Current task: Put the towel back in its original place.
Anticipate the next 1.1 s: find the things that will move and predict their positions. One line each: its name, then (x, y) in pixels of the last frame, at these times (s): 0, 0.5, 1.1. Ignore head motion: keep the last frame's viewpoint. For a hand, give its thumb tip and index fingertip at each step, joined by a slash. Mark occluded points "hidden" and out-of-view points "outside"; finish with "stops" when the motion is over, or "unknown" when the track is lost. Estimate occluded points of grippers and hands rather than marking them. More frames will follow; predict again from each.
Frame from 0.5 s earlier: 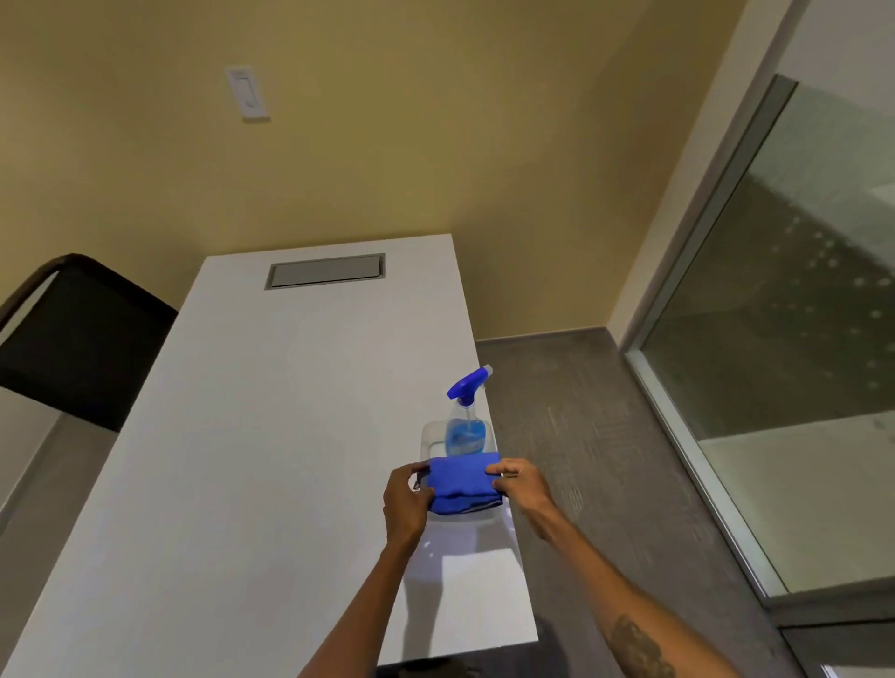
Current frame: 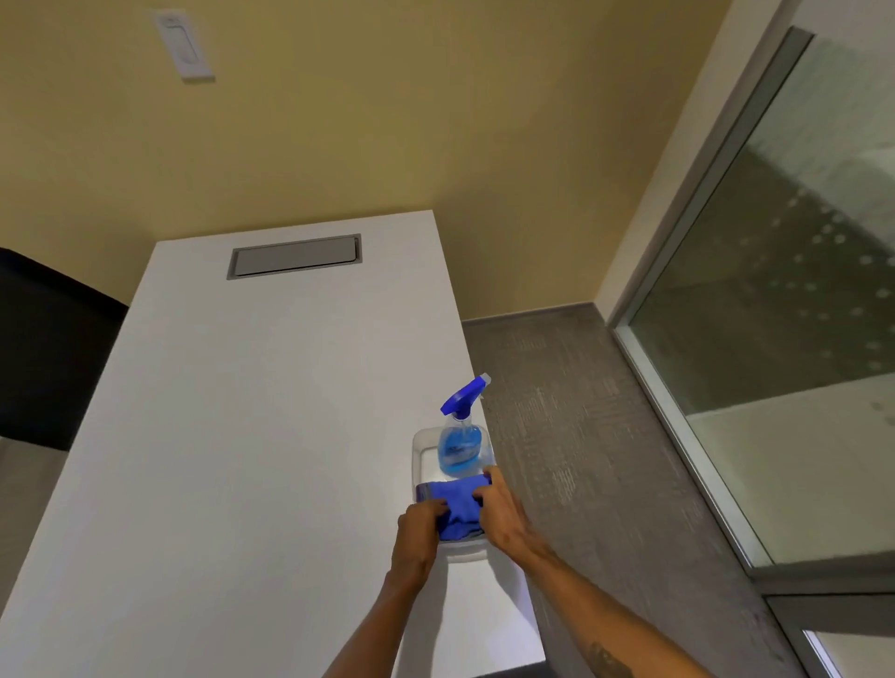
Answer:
right hand: (494, 497)/(490, 482) (473, 507)/(467, 485) (480, 519)/(479, 500)

